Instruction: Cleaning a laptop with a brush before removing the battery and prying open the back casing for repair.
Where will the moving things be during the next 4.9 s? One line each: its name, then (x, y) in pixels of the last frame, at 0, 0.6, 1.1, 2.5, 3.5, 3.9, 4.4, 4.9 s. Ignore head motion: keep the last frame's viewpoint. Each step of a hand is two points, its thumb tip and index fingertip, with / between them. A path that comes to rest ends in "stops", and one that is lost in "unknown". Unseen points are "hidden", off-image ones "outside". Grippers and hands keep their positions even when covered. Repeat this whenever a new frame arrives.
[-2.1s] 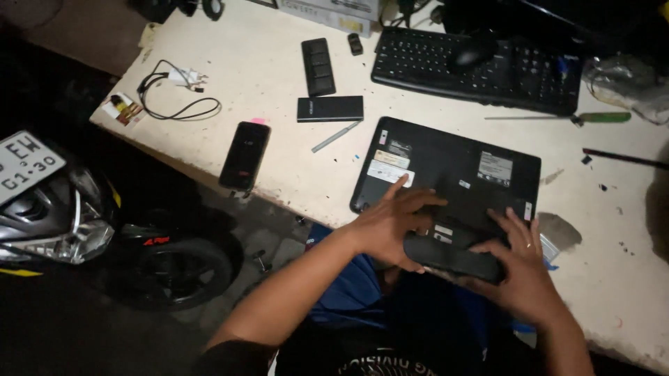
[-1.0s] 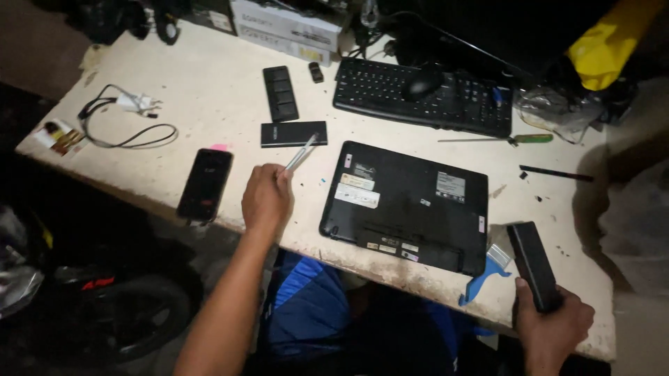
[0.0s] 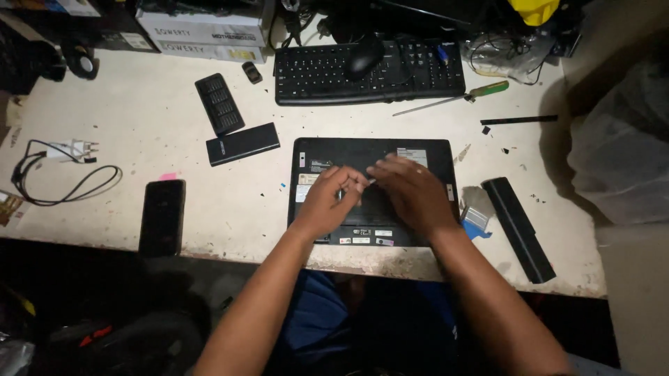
slim silver precision screwdriver: (368, 183) (405, 152) (410, 147) (409, 150) (405, 151) (402, 161) stops
left hand: (360, 191)/(364, 188) (369, 152)/(373, 150) (412, 142)/(424, 125) (419, 152)/(410, 141) (413, 153)/(420, 138) (410, 163)/(413, 152) (400, 162)/(403, 156) (411, 173)/(408, 163)
right hand: (383, 184)/(372, 177) (398, 162)/(391, 154) (396, 164)/(393, 166) (399, 170)/(394, 162) (397, 171)/(394, 167) (389, 181)/(395, 170) (383, 190)/(388, 170) (392, 180)/(402, 184)

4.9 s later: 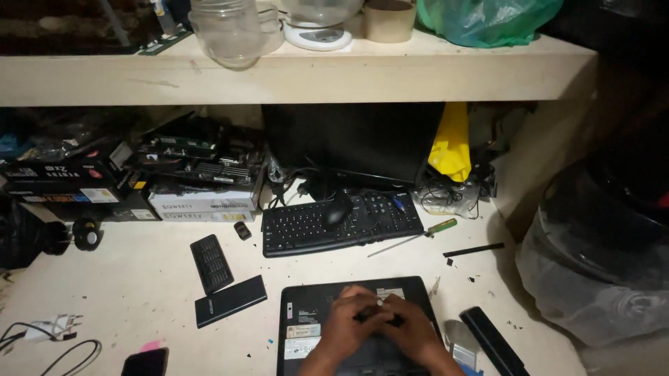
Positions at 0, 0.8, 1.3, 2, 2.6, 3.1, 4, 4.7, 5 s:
slim silver precision screwdriver: (379, 306) (378, 303) (377, 303) (380, 303) (395, 297) (392, 321) (395, 326) (391, 327) (388, 321)
left hand: (389, 316)/(385, 305) (385, 312)/(375, 304) (384, 311)/(373, 303) (379, 311)/(379, 300) (375, 308)/(375, 291) (371, 303)/(374, 297) (389, 341)/(388, 323) (391, 343)/(381, 332) (391, 335)/(389, 329)
right hand: (374, 321)/(384, 323) (372, 318)/(373, 314) (369, 323)/(373, 314) (376, 318)/(373, 315) (383, 305)/(382, 309) (380, 334)/(394, 335) (383, 346)/(398, 355) (382, 354)/(397, 353) (383, 344)/(383, 352)

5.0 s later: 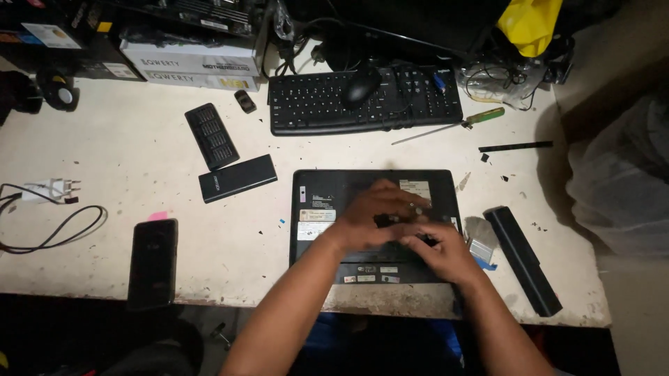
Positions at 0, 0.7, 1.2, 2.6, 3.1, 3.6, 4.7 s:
right hand: (404, 238)/(403, 244) (409, 238)/(406, 240) (404, 238)/(404, 237) (406, 242)/(410, 239) (404, 241)/(403, 236) (401, 242)/(404, 238) (398, 239)/(399, 231)

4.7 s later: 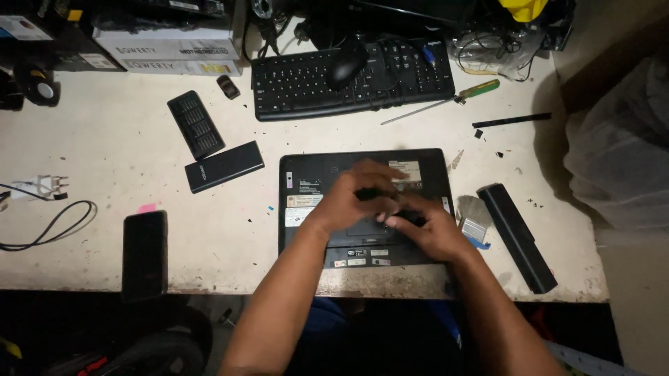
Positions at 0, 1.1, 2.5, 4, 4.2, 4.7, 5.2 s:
slim silver precision screwdriver: (393, 206) (395, 146) (390, 147) (391, 147) (390, 151) (393, 151) (398, 155)
left hand: (397, 207)/(396, 197) (369, 145)/(374, 131) (394, 145)/(402, 132) (389, 148)/(391, 139) (393, 154)/(389, 142) (396, 153)/(392, 138) (400, 155)/(400, 128)
right hand: (385, 222)/(386, 214) (384, 152)/(384, 150) (384, 162)/(385, 165) (383, 159)/(381, 165) (377, 160)/(372, 167) (375, 161)/(378, 167) (376, 166)/(384, 173)

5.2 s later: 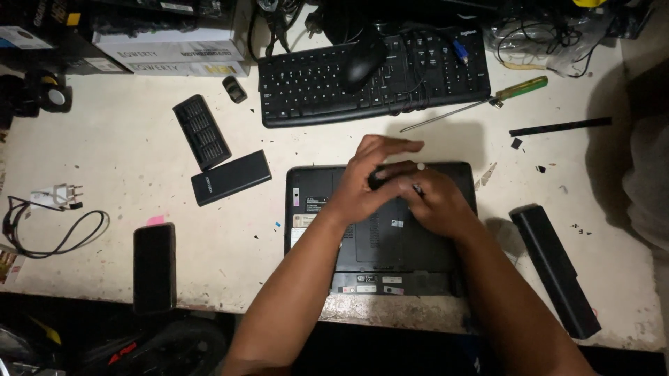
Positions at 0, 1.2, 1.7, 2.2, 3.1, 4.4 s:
slim silver precision screwdriver: (416, 172) (405, 171) (407, 169) (409, 170) (427, 157) (441, 177)
left hand: (416, 180)/(418, 147) (411, 177)/(403, 153) (417, 186)/(411, 155) (407, 173)/(404, 159) (375, 221)/(361, 174) (389, 234)/(371, 173)
right hand: (390, 184)/(398, 191) (382, 186)/(385, 186) (393, 182)/(395, 184) (391, 183)/(396, 186) (404, 166)/(410, 157) (417, 178)/(422, 175)

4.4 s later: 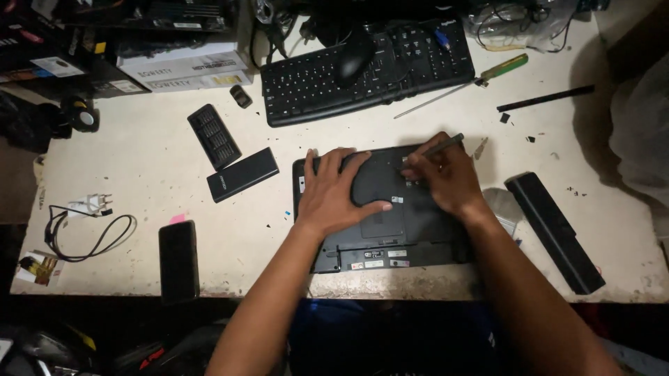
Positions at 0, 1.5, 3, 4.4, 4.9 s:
slim silver precision screwdriver: (434, 151) (410, 147) (397, 140) hidden (386, 135)
left hand: (390, 206)/(370, 154) (395, 193)/(384, 151) (403, 141)/(409, 122) (400, 143)/(400, 131) (393, 135)/(398, 118)
right hand: (411, 155)/(417, 152) (397, 150)/(400, 149) (385, 158)/(389, 159) (398, 161)/(395, 153) (389, 156)/(382, 154)

